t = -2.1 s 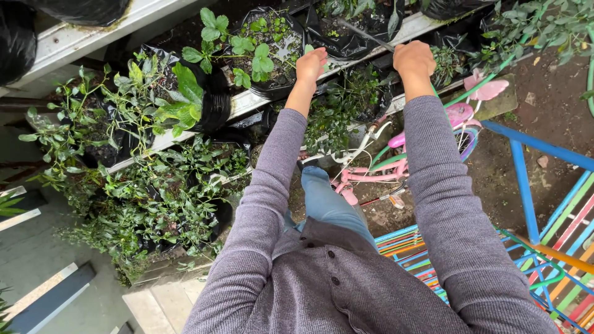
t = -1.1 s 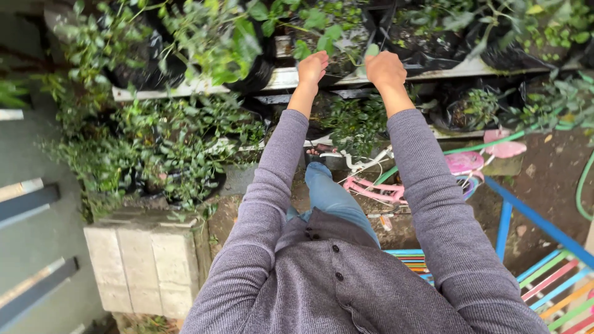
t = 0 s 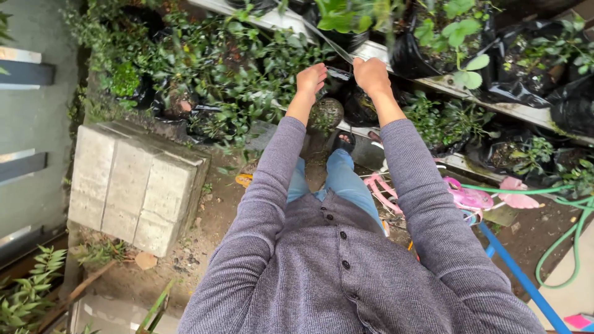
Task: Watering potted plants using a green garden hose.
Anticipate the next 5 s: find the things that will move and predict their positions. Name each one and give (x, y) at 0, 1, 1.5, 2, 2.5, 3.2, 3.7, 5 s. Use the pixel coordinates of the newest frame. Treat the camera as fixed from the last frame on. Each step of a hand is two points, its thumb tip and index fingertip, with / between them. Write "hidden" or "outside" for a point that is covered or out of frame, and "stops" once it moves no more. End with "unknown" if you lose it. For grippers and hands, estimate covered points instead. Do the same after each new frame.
green garden hose: (520, 192) (489, 180) (375, 164) (363, 157) (358, 153) (317, 113) (302, 146) (224, 153)
left hand: (320, 63)/(324, 62) (286, 56)/(292, 52) (281, 39)/(287, 34) (351, 99)/(352, 91) (352, 89)/(357, 88) (327, 134)/(342, 157) (310, 168)/(327, 194) (207, 158)/(242, 167)
right hand: (357, 58)/(367, 67) (328, 37)/(335, 61) (326, 16)/(333, 40) (316, 8)/(323, 31) outside/(304, 19) (278, 36)/(282, 59) (260, 74)/(265, 91) (187, 87)/(185, 106)

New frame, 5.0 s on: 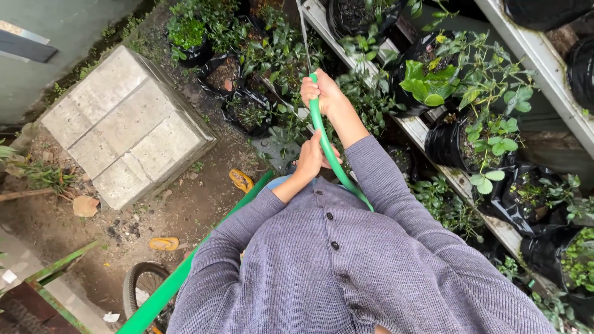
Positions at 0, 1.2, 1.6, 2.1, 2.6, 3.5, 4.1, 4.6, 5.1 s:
green garden hose: (322, 135) (322, 118) (323, 117) (327, 121) (331, 148) (321, 185) (311, 186) (313, 183) (312, 179)
left hand: (315, 130)/(335, 153) (312, 109)/(334, 135) (314, 108)/(336, 134) (317, 109)/(340, 136) (323, 140)/(345, 165) (314, 183)/(338, 204) (302, 182)/(326, 200) (297, 164)/(315, 180) (299, 162)/(316, 179)
right hand: (317, 68)/(312, 81) (312, 50)/(304, 66) (313, 52)/(307, 66) (313, 59)/(309, 71) (320, 88)/(315, 101) (305, 131)/(301, 145) (296, 129)/(292, 143) (296, 127)/(293, 140) (301, 123)/(295, 138)

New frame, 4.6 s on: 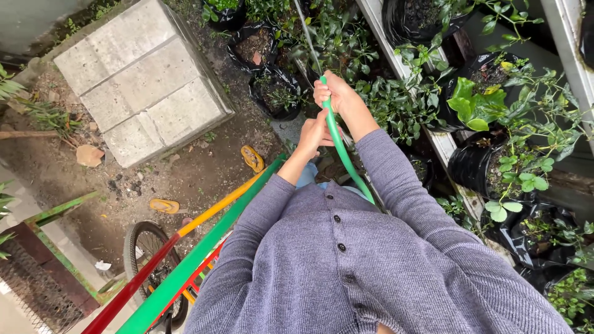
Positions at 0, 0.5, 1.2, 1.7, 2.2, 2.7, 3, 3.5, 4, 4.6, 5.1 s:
green garden hose: (334, 132) (334, 128) (331, 130) (325, 131) (323, 132) (315, 137) (309, 141) (308, 141) (309, 143) (312, 141) (315, 144)
left hand: (324, 107)/(338, 129) (326, 105)/(339, 127) (320, 107)/(336, 128) (313, 111)/(330, 130) (310, 112)/(328, 131) (298, 119)/(320, 135) (292, 126)/(314, 140) (291, 126)/(314, 141) (291, 126)/(314, 140) (296, 125)/(318, 141) (299, 127)/(320, 143)
right hand: (326, 69)/(321, 83) (332, 66)/(323, 81) (324, 68)/(317, 83) (315, 71)/(308, 86) (308, 74)/(304, 89) (290, 86)/(291, 97) (283, 92)/(285, 104) (283, 93)/(285, 104) (281, 95)/(284, 104) (290, 90)/(289, 102) (293, 90)/(292, 103)

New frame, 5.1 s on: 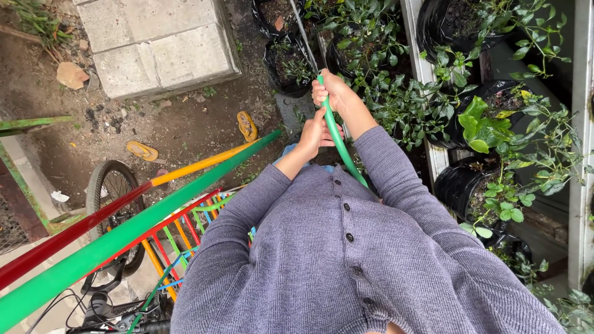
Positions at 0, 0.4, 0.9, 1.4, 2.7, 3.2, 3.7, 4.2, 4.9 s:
green garden hose: (333, 128) (331, 128) (330, 130) (331, 128) (339, 130) (332, 136) (333, 138) (333, 138) (338, 140)
right hand: (320, 69)/(317, 82) (316, 72)/(314, 82) (320, 70)/(313, 84) (324, 70)/(320, 84) (339, 73)/(332, 87) (325, 81)/(320, 94) (318, 88)/(318, 97) (318, 85)/(315, 99) (322, 91)/(323, 100)

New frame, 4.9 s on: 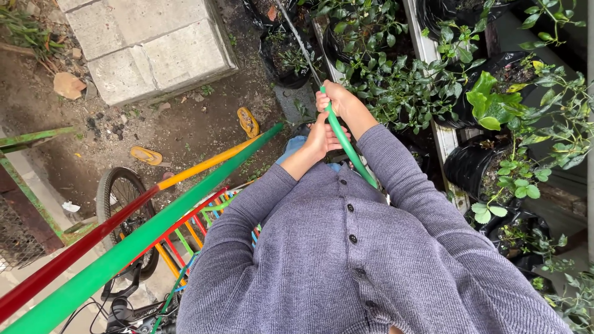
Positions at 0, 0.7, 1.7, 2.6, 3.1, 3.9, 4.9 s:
green garden hose: (339, 133) (341, 132) (344, 134) (349, 136) (350, 139) (345, 145) (345, 145)
left hand: (325, 111)/(346, 129) (326, 110)/(348, 129) (331, 113)/(352, 135) (335, 114)/(356, 134) (336, 117)/(357, 137) (329, 121)/(350, 140) (326, 122)/(349, 139)
right hand: (321, 82)/(322, 92) (321, 80)/(321, 93) (332, 82)/(328, 96) (336, 81)/(330, 96) (334, 87)/(331, 100) (326, 96)/(326, 106) (323, 97)/(324, 106)

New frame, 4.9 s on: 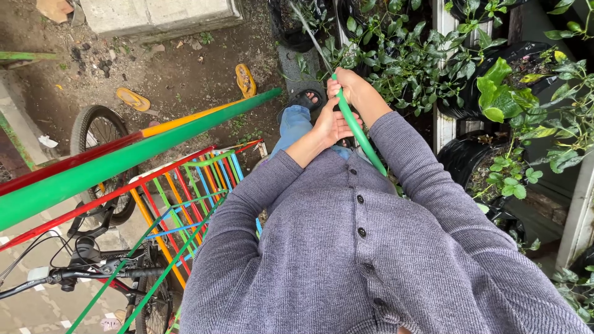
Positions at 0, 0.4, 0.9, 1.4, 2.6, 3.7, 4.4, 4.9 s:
green garden hose: (353, 122) (362, 118) (377, 117) (375, 118) (367, 120) (368, 114) (370, 112) (393, 107)
left hand: (336, 96)/(358, 116) (352, 88)/(370, 113) (376, 84)/(386, 113) (374, 85)/(384, 113) (368, 87)/(377, 115) (367, 83)/(378, 113) (368, 80)/(381, 111) (398, 76)/(403, 108)
right hand: (334, 69)/(334, 79) (354, 58)/(353, 66) (396, 54)/(384, 63) (394, 56)/(383, 66) (385, 64)/(375, 70) (377, 57)/(374, 65) (378, 54)/(375, 61) (426, 41)/(411, 50)

